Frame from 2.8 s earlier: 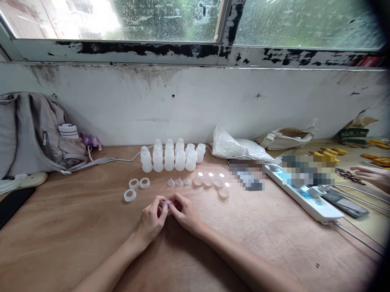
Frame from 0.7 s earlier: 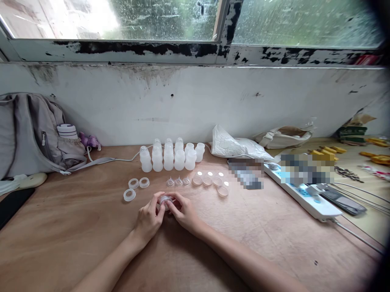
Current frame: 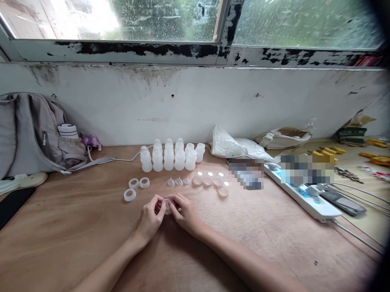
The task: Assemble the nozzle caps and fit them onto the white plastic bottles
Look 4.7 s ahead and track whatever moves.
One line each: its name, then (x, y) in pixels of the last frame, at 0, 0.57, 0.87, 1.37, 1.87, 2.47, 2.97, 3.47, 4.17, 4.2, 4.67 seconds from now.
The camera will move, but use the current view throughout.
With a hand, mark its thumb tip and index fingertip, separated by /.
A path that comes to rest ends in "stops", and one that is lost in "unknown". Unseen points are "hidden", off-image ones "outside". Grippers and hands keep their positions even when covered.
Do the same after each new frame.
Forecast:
right hand: (170, 202)/(163, 199) (170, 203)/(163, 201) (169, 203)/(164, 202) (170, 204)/(166, 204) (167, 202)/(166, 200) (169, 204)/(165, 205) (170, 205)/(165, 202) (169, 205)/(166, 204) (168, 205)/(168, 206) (168, 205)/(168, 206) (171, 198)/(169, 192)

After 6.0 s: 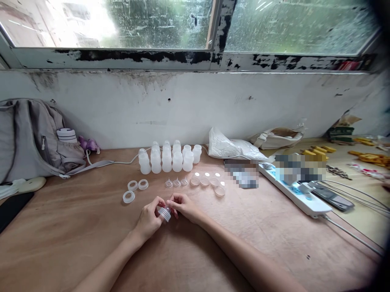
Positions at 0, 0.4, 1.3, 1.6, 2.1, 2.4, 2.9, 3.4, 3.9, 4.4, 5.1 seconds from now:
white plastic screw ring: (165, 214) (165, 214) (158, 203) (158, 202) (158, 199) (157, 196) (158, 196) (160, 198) stops
clear nozzle tip: (167, 208) (167, 209) (159, 198) (158, 197) (157, 195) (156, 194) (156, 196) stops
white plastic bottle: (177, 163) (177, 163) (176, 163) (176, 164) (181, 172) (181, 195) (176, 198) (175, 200) stops
left hand: (166, 211)/(165, 208) (161, 212)/(164, 212) (153, 206)/(162, 200) (156, 206)/(161, 195) (162, 204)/(160, 190) (156, 197)/(158, 188) (156, 193)/(159, 192) (159, 195)/(160, 192) (162, 198)/(159, 193) (157, 194)/(155, 188) (163, 201)/(160, 189)
right hand: (168, 202)/(171, 207) (166, 200)/(171, 208) (180, 162)/(178, 156) (178, 165)/(177, 164) (187, 172)/(188, 166) (183, 192)/(186, 179) (176, 207)/(177, 191) (178, 207)/(177, 195) (178, 208)/(177, 194) (176, 209)/(175, 196) (176, 207)/(178, 199)

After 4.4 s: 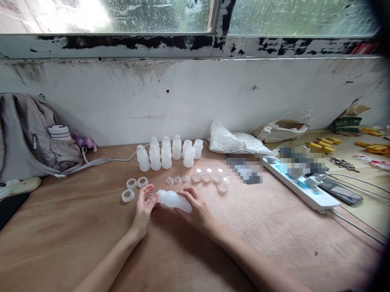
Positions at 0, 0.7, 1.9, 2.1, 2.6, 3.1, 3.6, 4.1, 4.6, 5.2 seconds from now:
white plastic screw ring: (160, 196) (161, 198) (157, 196) (157, 196) (158, 197) (160, 200) (161, 201) (164, 204) (165, 205) (158, 187)
clear nozzle tip: (154, 195) (154, 198) (151, 196) (151, 196) (152, 197) (154, 200) (155, 202) (157, 204) (158, 206) (152, 183)
white plastic bottle: (176, 201) (179, 200) (174, 196) (173, 196) (174, 197) (177, 200) (177, 202) (181, 205) (183, 207) (172, 197)
left hand: (157, 193)/(154, 186) (163, 200)/(159, 188) (157, 195)/(156, 188) (158, 195)/(156, 188) (161, 197)/(161, 190) (164, 202)/(163, 192) (164, 202)/(165, 192) (168, 207)/(169, 196) (168, 209)/(169, 198) (157, 193)/(152, 185)
right hand: (177, 208)/(176, 194) (177, 206)/(178, 197) (185, 194)/(181, 190) (183, 202)/(180, 186) (182, 197)/(181, 193) (180, 202)/(180, 194) (180, 206)/(180, 193) (184, 197)/(187, 203) (183, 194)/(184, 203) (178, 202)/(173, 190)

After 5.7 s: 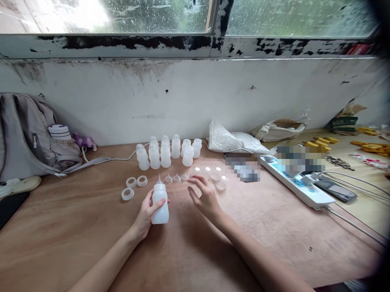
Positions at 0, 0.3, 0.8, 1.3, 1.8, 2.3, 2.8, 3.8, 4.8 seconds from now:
white plastic screw ring: (160, 188) (159, 186) (170, 190) (177, 196) (180, 198) (185, 212) (187, 218) (183, 206) (175, 147)
clear nozzle tip: (160, 180) (160, 178) (174, 184) (183, 192) (185, 195) (191, 211) (193, 218) (188, 204) hidden
white plastic bottle: (160, 207) (156, 205) (162, 206) (164, 205) (166, 206) (170, 214) (171, 220) (171, 212) (175, 157)
clear dome cap: (221, 184) (219, 184) (213, 184) (191, 188) (186, 195) (194, 210) (195, 217) (189, 204) (175, 140)
left hand: (165, 199)/(163, 189) (163, 198)/(157, 183) (168, 203)/(166, 191) (170, 208)/(166, 196) (172, 211)/(169, 199) (175, 222)/(174, 205) (176, 230)/(174, 212) (174, 220)/(172, 205) (149, 194)/(147, 182)
right hand: (190, 188)/(186, 183) (220, 167)/(221, 167) (213, 175)/(218, 178) (194, 179)/(194, 184) (186, 188)/(188, 193) (186, 188)/(185, 201) (182, 198)/(184, 210) (183, 189)/(186, 199) (175, 147)/(175, 142)

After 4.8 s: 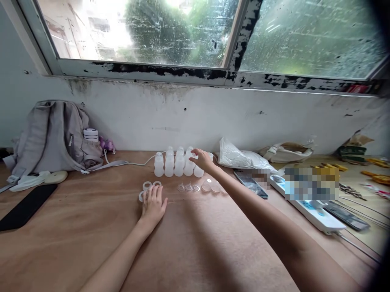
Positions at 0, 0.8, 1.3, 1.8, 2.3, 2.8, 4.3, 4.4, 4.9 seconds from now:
white plastic screw ring: (157, 186) (169, 198) (179, 207) (179, 204) (182, 206) stops
clear nozzle tip: (196, 187) (197, 186) (196, 190) (190, 198) (184, 206) stops
left hand: (165, 198)/(164, 187) (171, 202)/(171, 200) (182, 212)/(182, 197) (181, 210)/(180, 199) (184, 213)/(183, 201) (184, 216)/(181, 206) (183, 211)/(182, 204) stops
right hand: (191, 158)/(191, 153) (198, 188)/(197, 182) (201, 193)/(199, 188) (195, 199)/(193, 200) (188, 206)/(185, 203) (186, 209)/(186, 204) (185, 208)/(183, 205) stops

